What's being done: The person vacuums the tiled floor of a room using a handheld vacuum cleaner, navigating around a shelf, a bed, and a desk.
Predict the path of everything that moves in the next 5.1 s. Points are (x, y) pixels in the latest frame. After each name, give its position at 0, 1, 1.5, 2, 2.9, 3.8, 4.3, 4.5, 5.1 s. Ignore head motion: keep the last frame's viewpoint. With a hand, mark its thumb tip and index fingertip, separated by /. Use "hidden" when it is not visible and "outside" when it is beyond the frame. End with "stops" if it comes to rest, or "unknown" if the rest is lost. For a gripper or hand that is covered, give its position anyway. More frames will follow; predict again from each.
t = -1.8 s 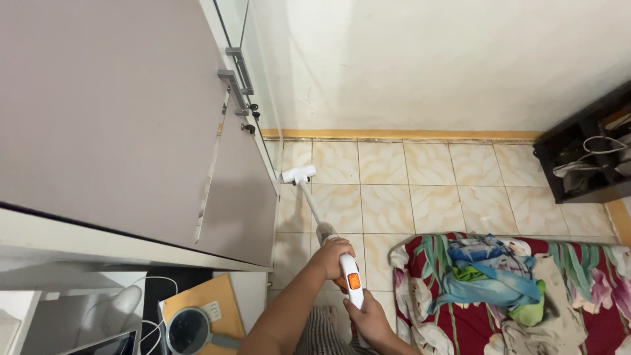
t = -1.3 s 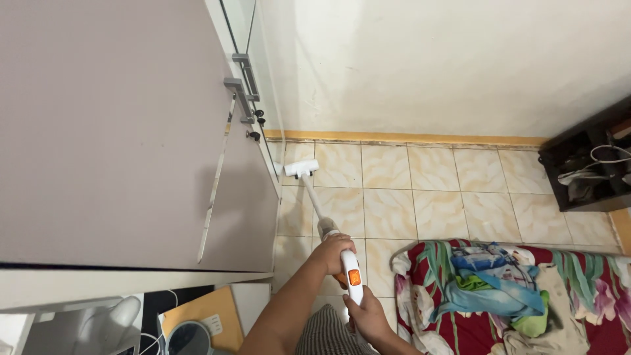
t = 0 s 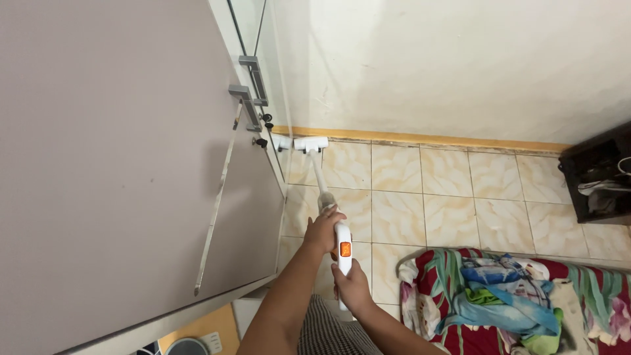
white stick vacuum cleaner: (326, 201) (346, 270) (378, 346) (378, 320) outside outside outside outside outside
left hand: (342, 237)/(344, 220) (367, 307)/(368, 290) outside outside/(403, 340) outside outside outside outside outside
right hand: (333, 265)/(338, 268) (372, 349)/(375, 347) outside outside outside outside outside outside outside

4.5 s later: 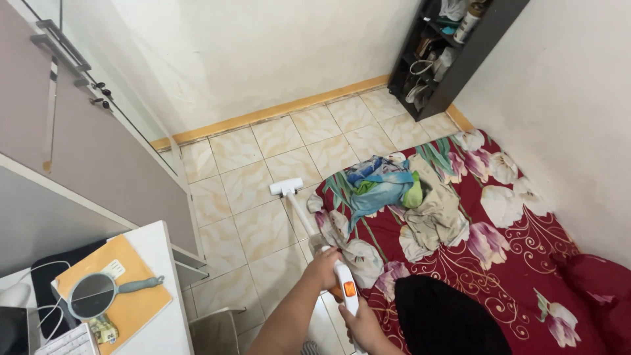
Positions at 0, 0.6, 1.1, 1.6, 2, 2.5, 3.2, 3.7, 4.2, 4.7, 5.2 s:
white stick vacuum cleaner: (317, 244) (335, 228) (387, 261) (368, 253) (304, 224) (271, 201) (298, 251) (257, 215) (216, 187) (185, 156) (169, 104)
left hand: (341, 276)/(341, 262) (362, 265)/(361, 244) (434, 308)/(424, 278) (417, 293)/(407, 272) (340, 249)/(335, 236) (299, 223)/(297, 209) (340, 279)/(331, 263) (299, 231)/(289, 218) (257, 198)/(249, 185) (229, 151)/(220, 144) (205, 80)/(191, 84)
right hand: (339, 308)/(346, 303) (368, 295)/(371, 288) (440, 339)/(440, 323) (430, 326)/(426, 312) (348, 278)/(351, 271) (305, 248)/(311, 244) (356, 307)/(361, 301) (312, 251)/(315, 243) (268, 209)/(276, 204) (234, 152)/(242, 149) (210, 69)/(215, 71)

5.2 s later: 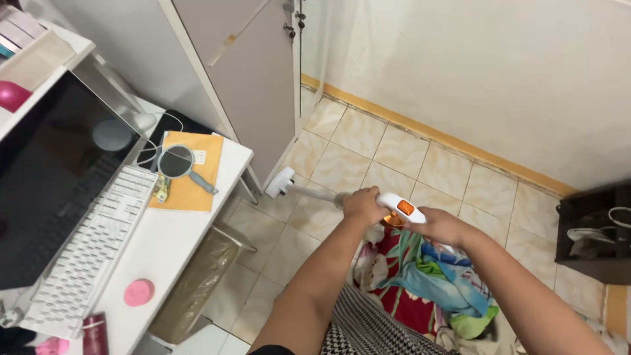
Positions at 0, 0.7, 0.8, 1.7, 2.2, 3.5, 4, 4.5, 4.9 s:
white stick vacuum cleaner: (342, 200) (368, 239) (365, 243) (351, 252) (321, 267) (329, 281) (312, 286) (288, 288) (306, 295)
left hand: (391, 211)/(377, 196) (435, 248)/(410, 228) (432, 250)/(406, 232) (408, 261)/(389, 247) (361, 275)/(350, 267) (364, 284)/(358, 268) (349, 288)/(337, 276) (319, 294)/(312, 278) (346, 307)/(340, 295)
right hand: (406, 228)/(409, 222) (458, 260)/(450, 250) (453, 263)/(444, 251) (436, 279)/(424, 264) (389, 303)/(385, 288) (389, 316)/(391, 305) (367, 319)/(372, 309) (340, 327)/(344, 316) (367, 333)/(368, 321)

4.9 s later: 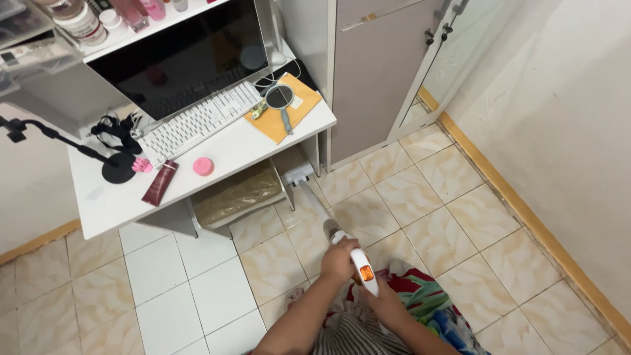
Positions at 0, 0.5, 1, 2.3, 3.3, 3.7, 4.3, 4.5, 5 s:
white stick vacuum cleaner: (332, 229) (375, 273) (387, 304) (272, 262) (331, 309) (326, 300) (298, 298) (300, 303) (328, 321)
left hand: (356, 259)/(358, 247) (413, 316)/(412, 296) (442, 335)/(433, 315) (301, 289)/(296, 267) (380, 336)/(362, 307) (374, 318)/(355, 294) (345, 316)/(328, 293) (346, 323)/(330, 299) (385, 343)/(366, 314)
right hand: (360, 289)/(366, 285) (427, 345)/(429, 327) outside/(468, 353) (311, 309)/(322, 304) outside/(400, 344) (393, 338)/(393, 322) (361, 334)/(365, 325) (359, 342)/(365, 328) outside

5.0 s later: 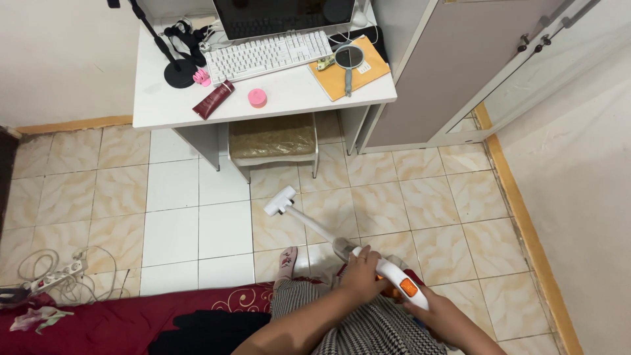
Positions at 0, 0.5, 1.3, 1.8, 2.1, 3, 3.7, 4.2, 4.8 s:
white stick vacuum cleaner: (343, 248) (335, 237) (310, 217) (296, 207) (299, 209) (297, 230) (231, 209) (256, 224) (352, 247)
left hand: (390, 283)/(378, 255) (372, 271)/(365, 246) (343, 249)/(337, 229) (325, 240)/(320, 219) (328, 243)/(324, 221) (343, 253)/(332, 235) (266, 228)/(260, 212) (297, 244)/(289, 226) (398, 278)/(390, 256)
right hand: (403, 306)/(406, 294) (387, 292)/(390, 286) (349, 271)/(357, 264) (329, 259)/(337, 257) (333, 261)/(341, 260) (358, 266)/(356, 265) (273, 241)/(283, 239) (299, 261)/(311, 256) (409, 303)/(416, 302)

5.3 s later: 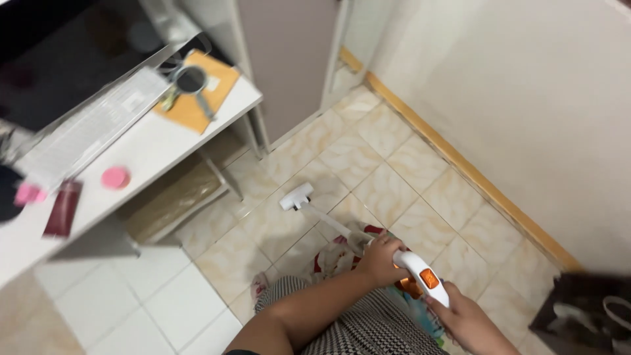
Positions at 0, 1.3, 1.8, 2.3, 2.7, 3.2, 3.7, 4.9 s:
white stick vacuum cleaner: (358, 241) (277, 310) (293, 313) (294, 332) (250, 349) (290, 326) (265, 334) outside
left hand: (411, 273)/(404, 252) outside outside/(281, 349) outside outside outside/(275, 354) outside outside
right hand: (429, 300)/(432, 295) outside outside outside outside outside outside outside

